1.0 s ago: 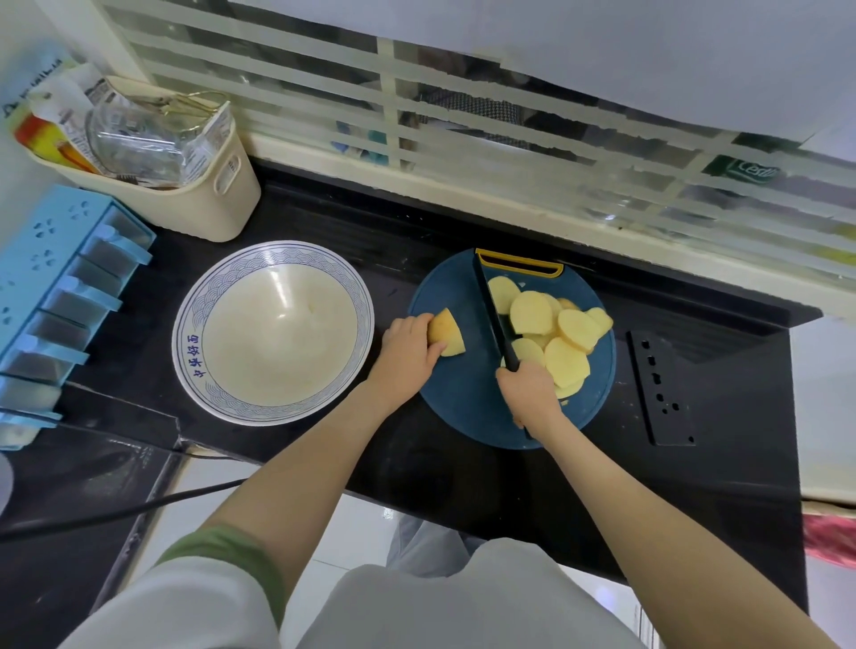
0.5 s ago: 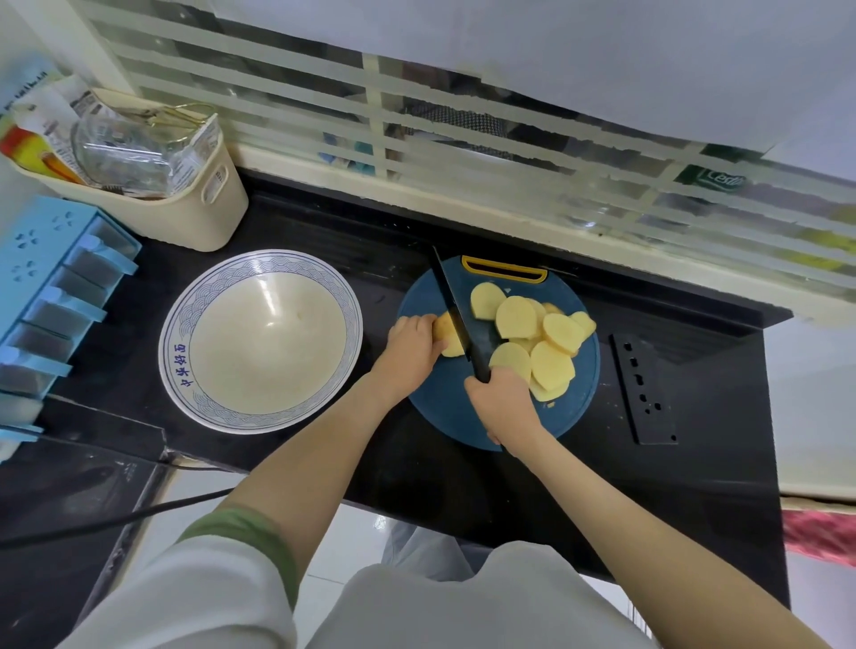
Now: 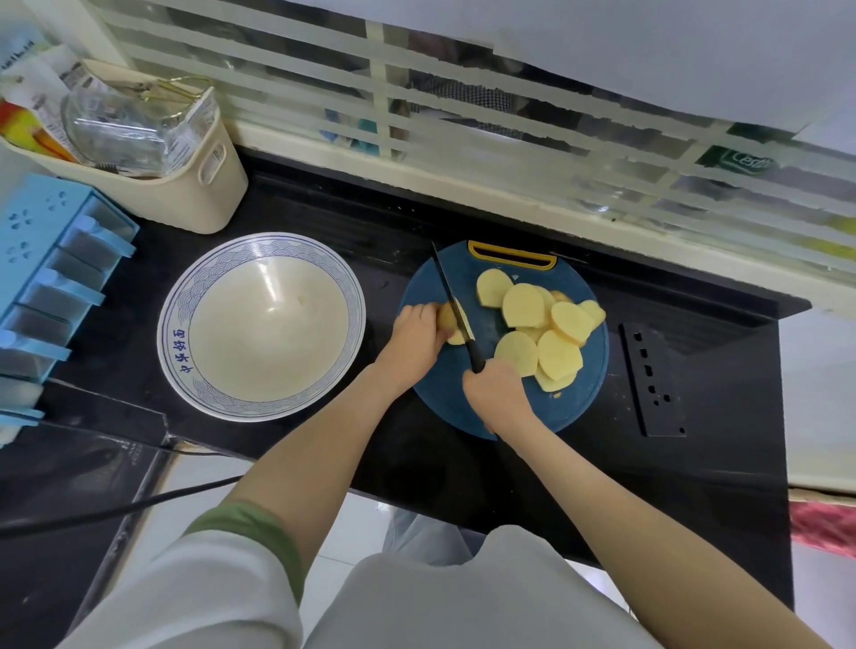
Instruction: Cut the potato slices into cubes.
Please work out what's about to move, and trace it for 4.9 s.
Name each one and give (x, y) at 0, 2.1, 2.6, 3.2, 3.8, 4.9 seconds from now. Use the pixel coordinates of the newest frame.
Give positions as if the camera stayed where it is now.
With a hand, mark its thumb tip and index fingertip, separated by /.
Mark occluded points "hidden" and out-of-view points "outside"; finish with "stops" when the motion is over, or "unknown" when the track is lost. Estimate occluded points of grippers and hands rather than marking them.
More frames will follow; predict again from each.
black kitchen knife: (460, 316) (463, 309) (466, 316) (486, 322) (493, 308) (472, 319)
potato piece: (452, 322) (456, 310) (453, 311) (446, 327) (449, 329) (448, 348)
thick potato slice: hidden hidden (471, 307) (489, 298) (480, 300) (480, 300)
left hand: (446, 326)/(436, 309) (449, 315)/(438, 303) (449, 314)/(439, 297) (440, 326)/(437, 306) (448, 334)/(443, 308) (423, 363)/(442, 335)
right hand: (477, 372)/(479, 386) (486, 364)/(488, 375) (489, 368)/(492, 378) (498, 378)/(509, 382) (504, 368)/(513, 366) (487, 376)/(502, 383)

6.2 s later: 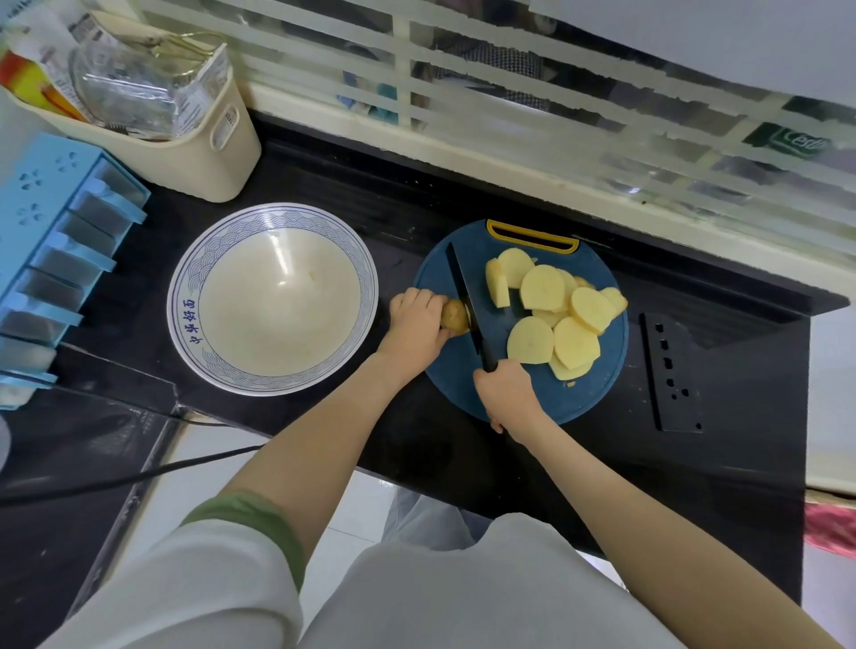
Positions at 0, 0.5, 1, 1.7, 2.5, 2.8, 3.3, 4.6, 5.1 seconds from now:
left hand: (453, 323)/(447, 293) (455, 330)/(449, 296) (457, 326)/(438, 301) (455, 328)/(442, 302) (448, 318)/(438, 309) (450, 319)/(440, 312) (452, 323)/(442, 315) (441, 318)/(441, 329) (445, 320)/(444, 326)
right hand: (480, 374)/(488, 385) (484, 370)/(494, 372) (482, 371)/(493, 380) (476, 365)/(486, 366) (477, 372)/(488, 379) (475, 375)/(487, 384) (484, 361)/(500, 358) (477, 379)/(488, 384) (472, 374)/(479, 379)

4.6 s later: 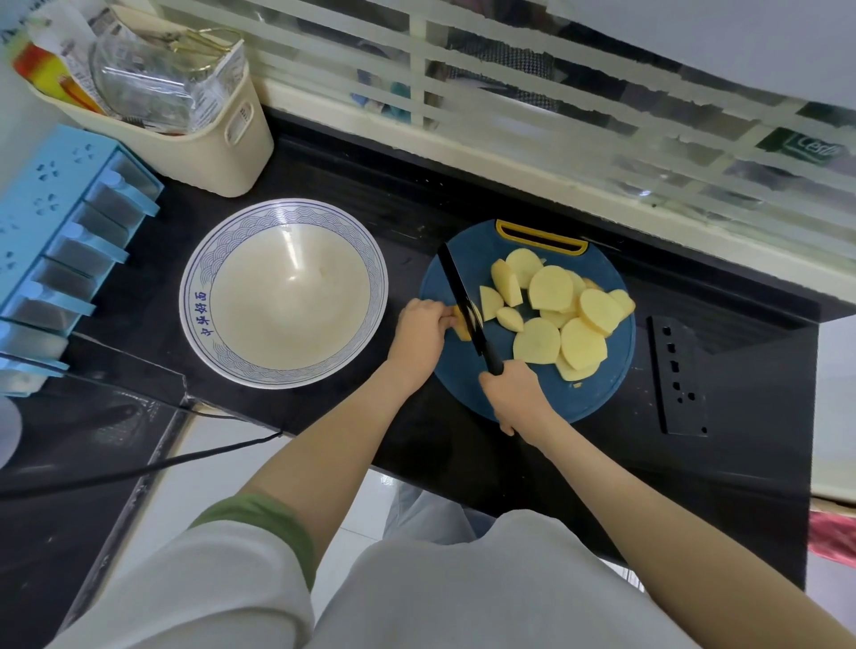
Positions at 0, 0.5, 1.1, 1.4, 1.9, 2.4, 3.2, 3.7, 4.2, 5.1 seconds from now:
black kitchen knife: (471, 316) (467, 311) (501, 281) (525, 307) (522, 343) (553, 311) (534, 308) (529, 308) (533, 302) (523, 294)
potato piece: (463, 322) (462, 329) (467, 318) (466, 319) (463, 322) (461, 324) (463, 321) (461, 320) (443, 311) (460, 318)
left hand: (449, 316)/(449, 327) (452, 318)/(452, 324) (466, 312)/(463, 291) (514, 301)/(509, 269) (514, 309)/(504, 310) (453, 269)/(441, 270) (465, 331)/(454, 303) (460, 332)/(459, 292) (483, 344)/(494, 317) (461, 324)/(456, 291)
right hand: (483, 377)/(494, 383) (478, 372)/(486, 378) (533, 334)/(537, 353) (562, 342)/(570, 353) (556, 371)/(572, 371) (577, 361)/(592, 382) (549, 361)/(554, 380) (543, 359)/(550, 381) (546, 353)/(549, 372) (535, 346)/(536, 364)

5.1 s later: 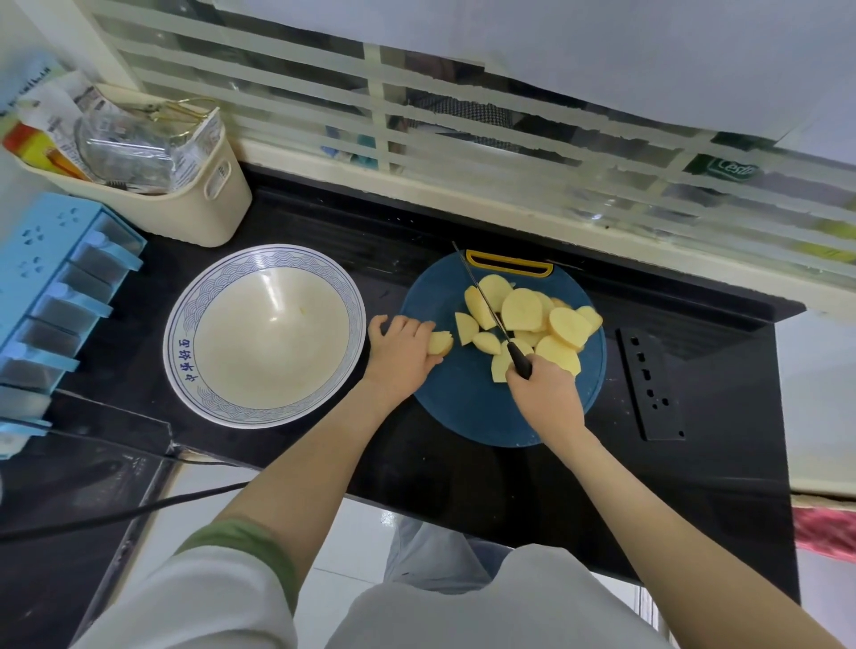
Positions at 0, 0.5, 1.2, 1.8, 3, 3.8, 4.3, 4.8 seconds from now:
black kitchen knife: (495, 317) (473, 334) (522, 300) (467, 321) (476, 316) (472, 316) (460, 333) (458, 325)
left hand: (440, 350)/(433, 319) (445, 357)/(438, 329) (472, 330)/(465, 315) (434, 329)/(428, 332) (440, 358)/(442, 328) (427, 357)/(429, 333) (441, 352)/(441, 325) (441, 356)/(437, 318)
right hand: (511, 365)/(513, 382) (489, 372)/(494, 392) (530, 352)/(532, 375) (476, 374)/(488, 388) (479, 369)/(493, 380) (475, 371)/(490, 382) (465, 383)/(476, 399) (457, 376)/(468, 392)

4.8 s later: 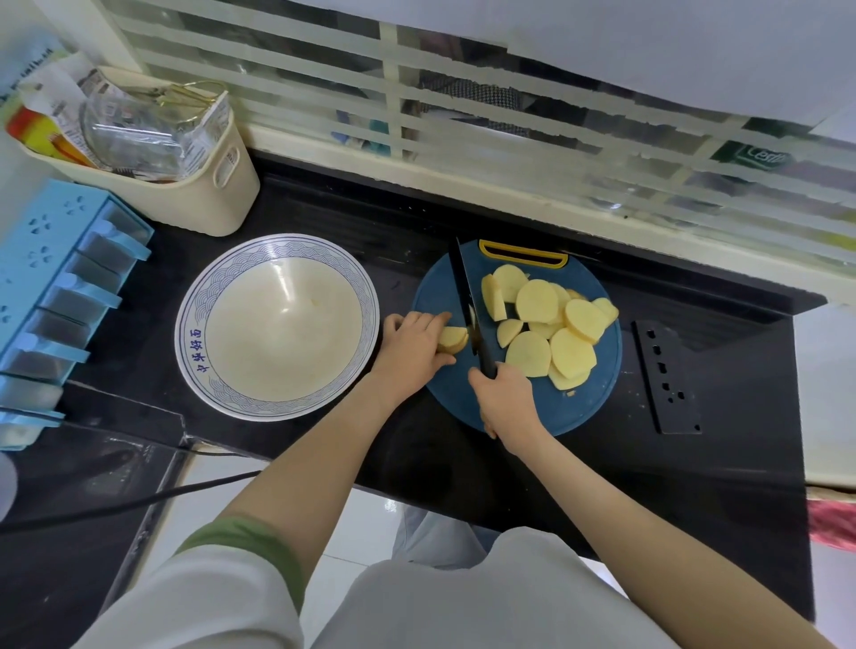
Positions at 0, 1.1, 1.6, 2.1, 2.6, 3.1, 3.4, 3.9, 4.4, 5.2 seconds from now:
black kitchen knife: (473, 317) (476, 313) (465, 314) (455, 322) (457, 327) (465, 313) (456, 321) (443, 321) (475, 307) (497, 332)
left hand: (455, 349)/(450, 310) (450, 348)/(447, 322) (443, 342)/(442, 320) (428, 358)/(428, 345) (438, 345)/(436, 332) (442, 346)/(438, 330) (435, 348)/(429, 342) (413, 348)/(416, 348) (438, 339)/(434, 321) (478, 308)/(484, 300)
right hand: (472, 369)/(484, 385) (480, 371)/(487, 379) (472, 376)/(483, 382) (465, 380)/(472, 390) (469, 383)/(477, 393) (476, 376)/(488, 378) (466, 377)/(478, 386) (455, 380)/(462, 391) (490, 363)/(503, 377) (532, 369)/(545, 380)

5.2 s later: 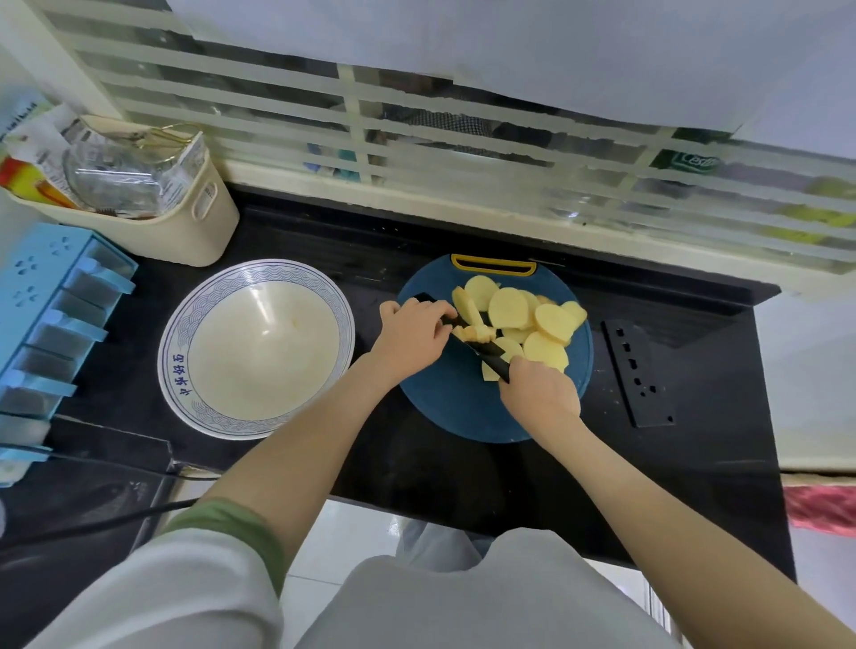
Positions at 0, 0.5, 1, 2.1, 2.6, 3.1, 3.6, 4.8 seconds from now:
black kitchen knife: (471, 340) (478, 358) (482, 359) (495, 354) (513, 333) (498, 326) (500, 322) (528, 314)
left hand: (450, 317)/(455, 310) (461, 322)/(458, 318) (454, 331)/(444, 314) (415, 314)/(432, 306) (422, 270)/(436, 274) (395, 272)/(455, 300) (395, 266)/(455, 303) (480, 332)/(445, 306)
right hand: (507, 373)/(519, 383) (511, 380)/(526, 385) (520, 385)/(537, 387) (545, 391)/(563, 401) (525, 392)/(551, 406) (508, 386)/(535, 401) (509, 382)/(534, 397) (528, 372)/(551, 390)

